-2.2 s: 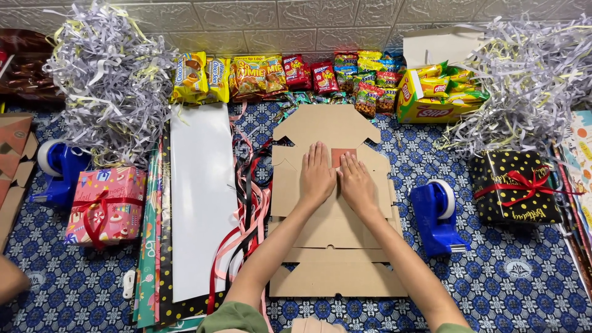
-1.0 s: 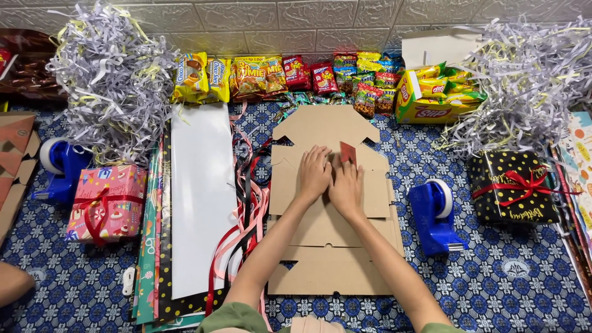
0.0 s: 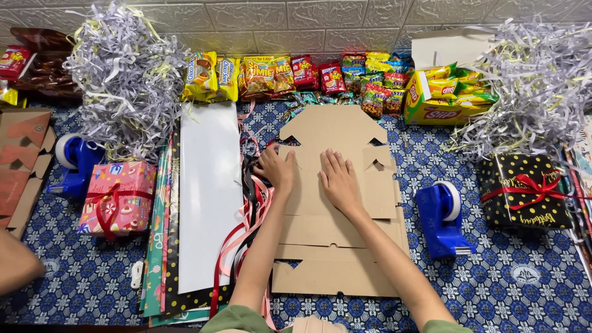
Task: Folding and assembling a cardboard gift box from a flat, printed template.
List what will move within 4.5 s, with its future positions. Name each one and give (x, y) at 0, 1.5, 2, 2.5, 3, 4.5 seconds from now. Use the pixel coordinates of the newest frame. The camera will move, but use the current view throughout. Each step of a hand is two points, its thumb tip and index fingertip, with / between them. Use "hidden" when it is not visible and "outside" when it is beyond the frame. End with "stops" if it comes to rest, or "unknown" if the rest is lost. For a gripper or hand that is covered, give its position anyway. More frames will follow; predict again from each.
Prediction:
left hand: (293, 154)/(278, 148) (318, 177)/(307, 157) (314, 190)/(305, 171) (310, 192)/(306, 171) (309, 193)/(306, 172) (308, 191)/(305, 181)
right hand: (320, 173)/(323, 155) (320, 177)/(317, 157) (326, 174)/(315, 157) (317, 176)/(302, 167) (307, 166)/(301, 156) (315, 168)/(301, 160)

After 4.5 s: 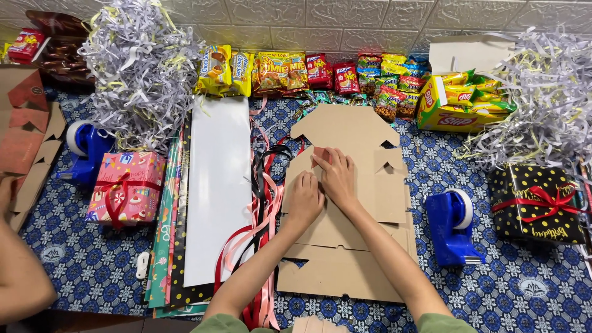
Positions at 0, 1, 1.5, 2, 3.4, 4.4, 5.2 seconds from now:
flat cardboard gift box template with red print: (345, 180) (346, 181) (346, 182) (343, 180) (346, 207) (348, 218) (349, 216)
left hand: (318, 191)/(316, 181) (335, 190)/(334, 172) (338, 187)/(334, 167) (339, 203)/(340, 183) (328, 193)/(314, 182) (317, 180)/(320, 168) (344, 202)/(342, 177)
right hand: (326, 168)/(313, 159) (323, 158)/(318, 142) (342, 136)/(340, 123) (347, 117)/(347, 105) (363, 198)/(346, 183) (362, 256)/(343, 228) (348, 215)/(356, 186)

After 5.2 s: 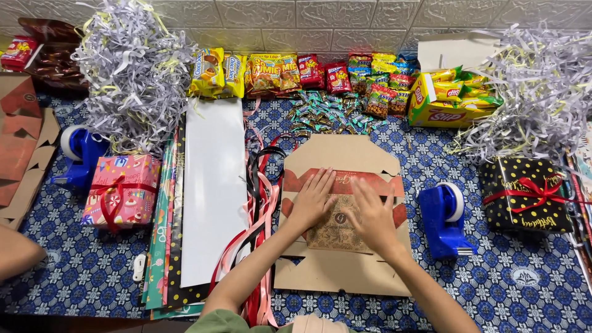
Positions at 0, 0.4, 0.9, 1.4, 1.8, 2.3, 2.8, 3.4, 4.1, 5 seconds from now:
left hand: (337, 198)/(335, 174) (335, 200)/(335, 175) (332, 196)/(334, 174) (331, 196)/(328, 172) (321, 194)/(320, 171) (317, 191)/(317, 170) (332, 189)/(334, 174) (320, 191)/(323, 173) (353, 188)/(356, 174) (318, 192)/(319, 173)
right hand: (341, 210)/(348, 181) (332, 187)/(343, 165) (336, 188)/(335, 170) (344, 184)/(343, 171) (359, 184)/(361, 171) (356, 186)/(360, 173) (337, 185)/(337, 175) (352, 182)/(351, 171) (361, 183)/(359, 173) (336, 185)/(330, 175)

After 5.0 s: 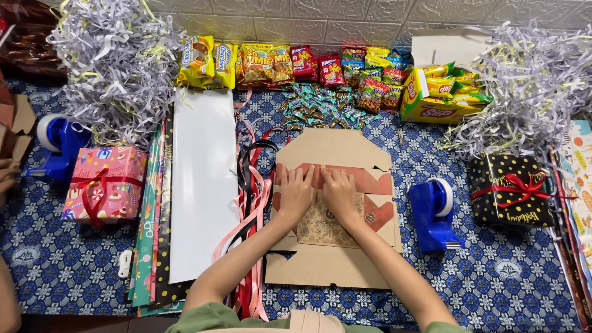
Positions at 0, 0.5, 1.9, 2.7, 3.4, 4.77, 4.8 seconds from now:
left hand: (310, 187)/(311, 168) (302, 185)/(303, 166) (301, 185)/(299, 166) (299, 178)/(299, 165) (312, 203)/(323, 209) (329, 216)/(340, 200) (330, 216)/(340, 199)
right hand: (329, 180)/(322, 169) (321, 178)/(314, 167) (359, 191)/(363, 178) (349, 267)/(364, 213) (351, 250)/(366, 211) (360, 135)/(361, 123) (358, 136)/(359, 123)

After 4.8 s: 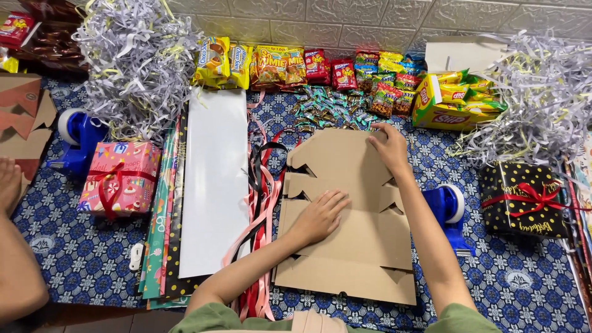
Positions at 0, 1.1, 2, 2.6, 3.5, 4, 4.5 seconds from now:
flat cardboard gift box template with red print: (346, 199) (345, 199) (346, 215) stops
left hand: (339, 217)/(350, 200) (341, 209)/(341, 188) (345, 211)/(338, 201) (337, 226)/(326, 222) (352, 206)/(350, 182) (352, 209)/(351, 183) unknown
right hand: (370, 138)/(372, 126) (351, 152)/(354, 140) (361, 198)/(341, 182) (365, 225)/(341, 197) (342, 249)/(343, 211) (360, 190)/(360, 176) (357, 197)/(358, 180)

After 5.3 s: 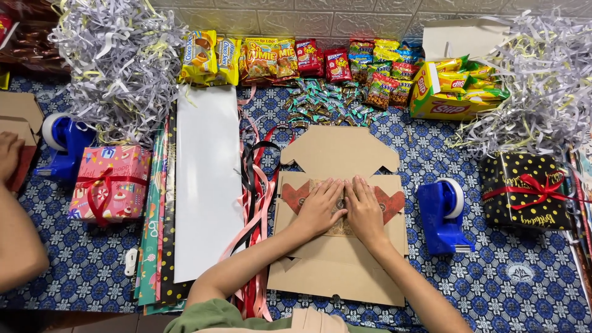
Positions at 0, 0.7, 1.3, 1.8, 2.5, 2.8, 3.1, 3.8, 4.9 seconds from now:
left hand: (347, 213)/(343, 186) (345, 210)/(343, 186) (345, 211)/(343, 186) (349, 205)/(348, 184) (350, 201)/(350, 185) (349, 203)/(352, 186) (351, 200)/(353, 186) (337, 199)/(345, 187) (329, 204)/(333, 184)
right hand: (347, 198)/(346, 182) (348, 198)/(348, 185) (350, 199)/(356, 185) (353, 200)/(354, 187) (358, 202)/(356, 187) (362, 201)/(360, 185) (360, 201)/(358, 188) (370, 201)/(372, 187) (344, 189)/(339, 185)

